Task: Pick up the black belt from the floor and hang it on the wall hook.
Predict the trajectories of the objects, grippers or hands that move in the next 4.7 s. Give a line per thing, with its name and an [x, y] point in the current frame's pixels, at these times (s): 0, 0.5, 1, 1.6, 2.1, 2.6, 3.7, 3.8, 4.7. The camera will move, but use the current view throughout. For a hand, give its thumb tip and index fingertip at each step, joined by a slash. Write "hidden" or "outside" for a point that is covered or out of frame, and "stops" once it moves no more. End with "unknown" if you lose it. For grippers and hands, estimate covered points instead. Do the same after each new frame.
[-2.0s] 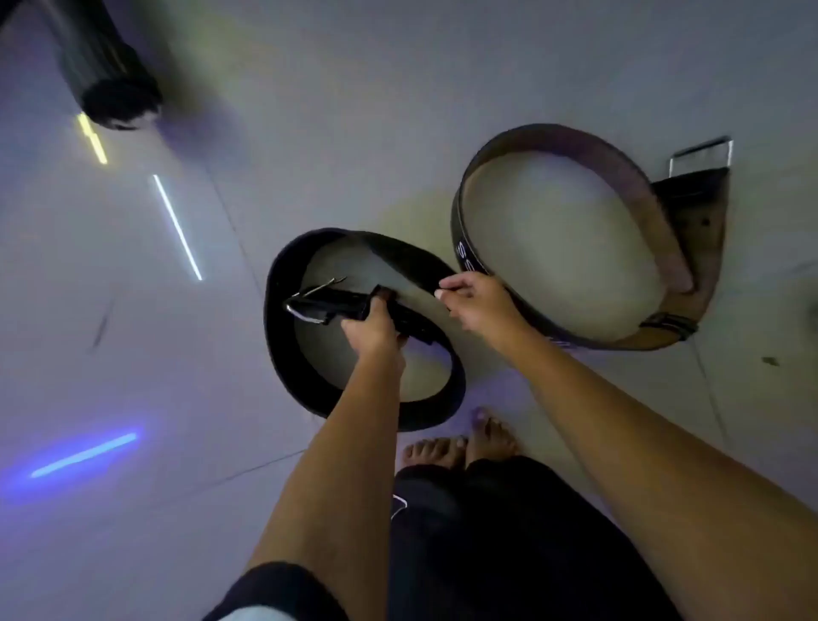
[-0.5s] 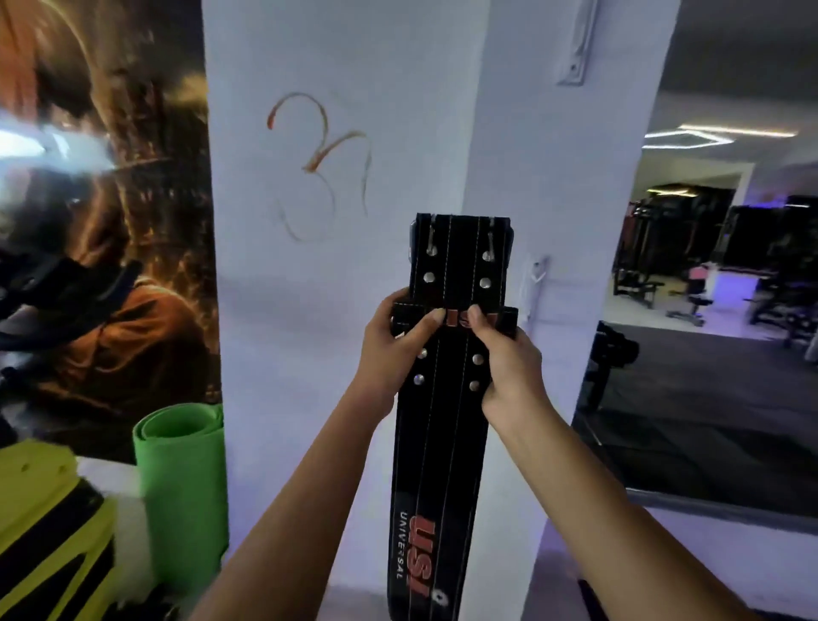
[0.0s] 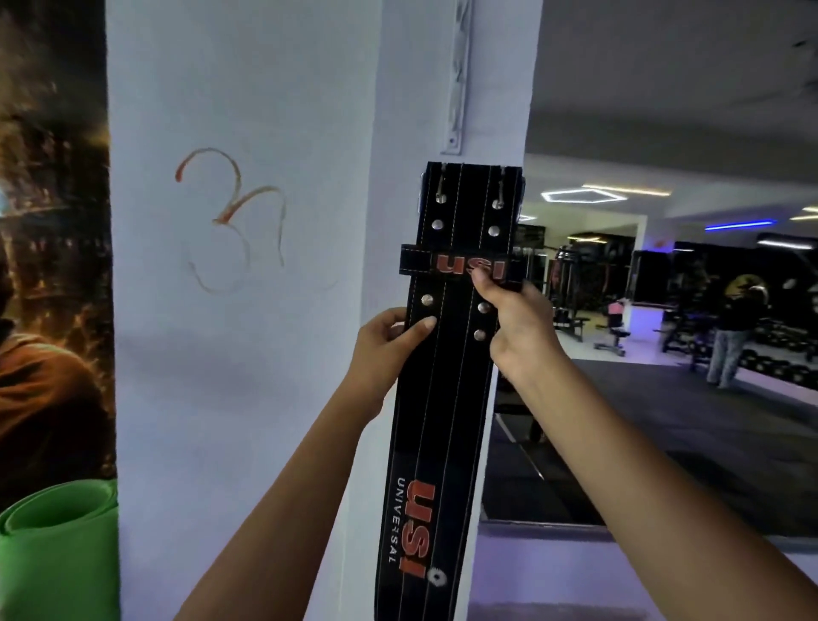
black USI weightlifting belt: [442, 403] [476, 408] [475, 423] [469, 421] [478, 434] [484, 455] [471, 470] [474, 468] [470, 480]
left hand: [433, 320]/[432, 315] [472, 418]/[473, 405] [458, 505]/[465, 490] [457, 526]/[463, 514] [462, 432]/[455, 424] [475, 316]/[490, 319] [455, 319]/[468, 318] [457, 319]/[470, 319] [460, 357]/[474, 349]
right hand: [467, 271]/[480, 272] [499, 273]/[512, 274] [508, 287]/[517, 290] [495, 287]/[506, 290] [501, 297]/[513, 296] [490, 414]/[493, 392] [489, 536]/[490, 515] [493, 478]/[491, 457] [516, 245]/[502, 268]

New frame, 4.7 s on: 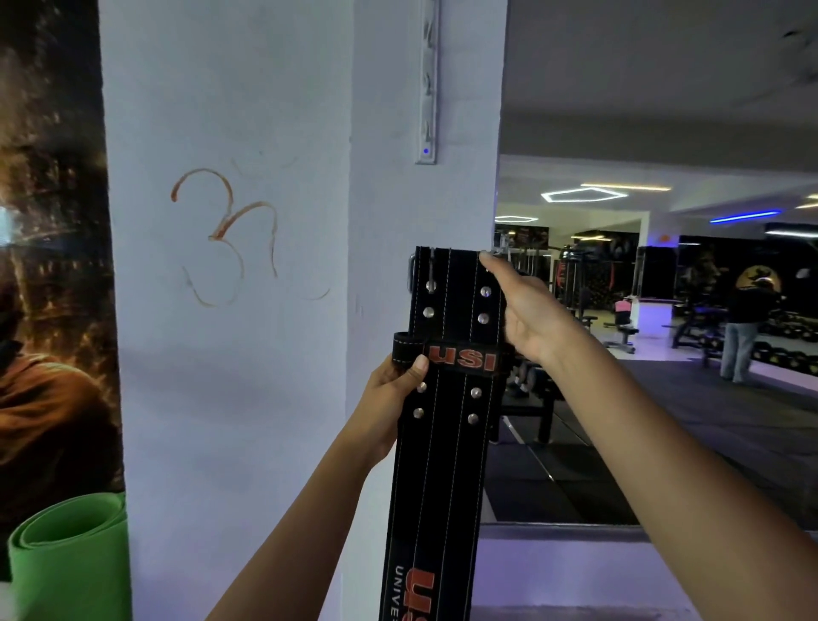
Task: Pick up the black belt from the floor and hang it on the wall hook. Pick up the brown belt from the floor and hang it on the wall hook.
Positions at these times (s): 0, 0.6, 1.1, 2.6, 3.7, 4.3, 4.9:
black USI weightlifting belt: [438, 474] [435, 494] [439, 470] [425, 298] [388, 615] stops
left hand: [427, 357]/[442, 349] [418, 361]/[434, 356] [386, 252]/[412, 264] [392, 145]/[405, 163] [311, 380]/[292, 370] outside outside
right hand: [471, 249]/[467, 270] [491, 286]/[487, 303] [477, 258]/[458, 271] [454, 147]/[447, 167] [325, 377]/[339, 360] outside outside

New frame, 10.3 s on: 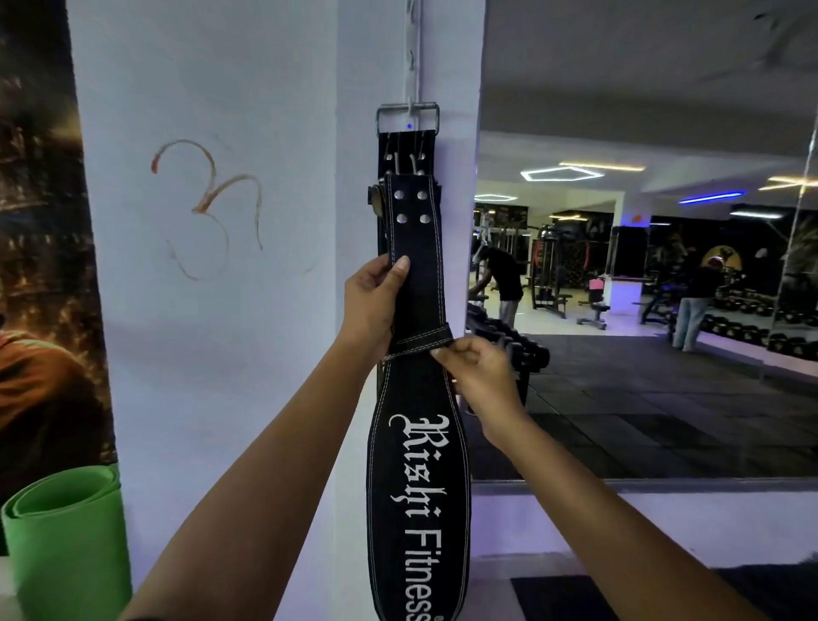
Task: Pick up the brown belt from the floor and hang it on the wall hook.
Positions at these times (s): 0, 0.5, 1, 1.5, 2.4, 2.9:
Rishi Fitness belt with brown lining: [418, 403] [412, 407] [401, 403] [394, 342] [410, 208] [414, 211]
left hand: [408, 261]/[418, 258] [415, 279]/[425, 272] [380, 187]/[392, 201] [365, 147]/[377, 157] [393, 44]/[399, 62] [392, 57]/[390, 80]
right hand: [431, 349]/[440, 352] [425, 208]/[421, 222] [416, 224]/[441, 223] [416, 135]/[400, 151] [433, 67]/[430, 62] [432, 71]/[435, 79]

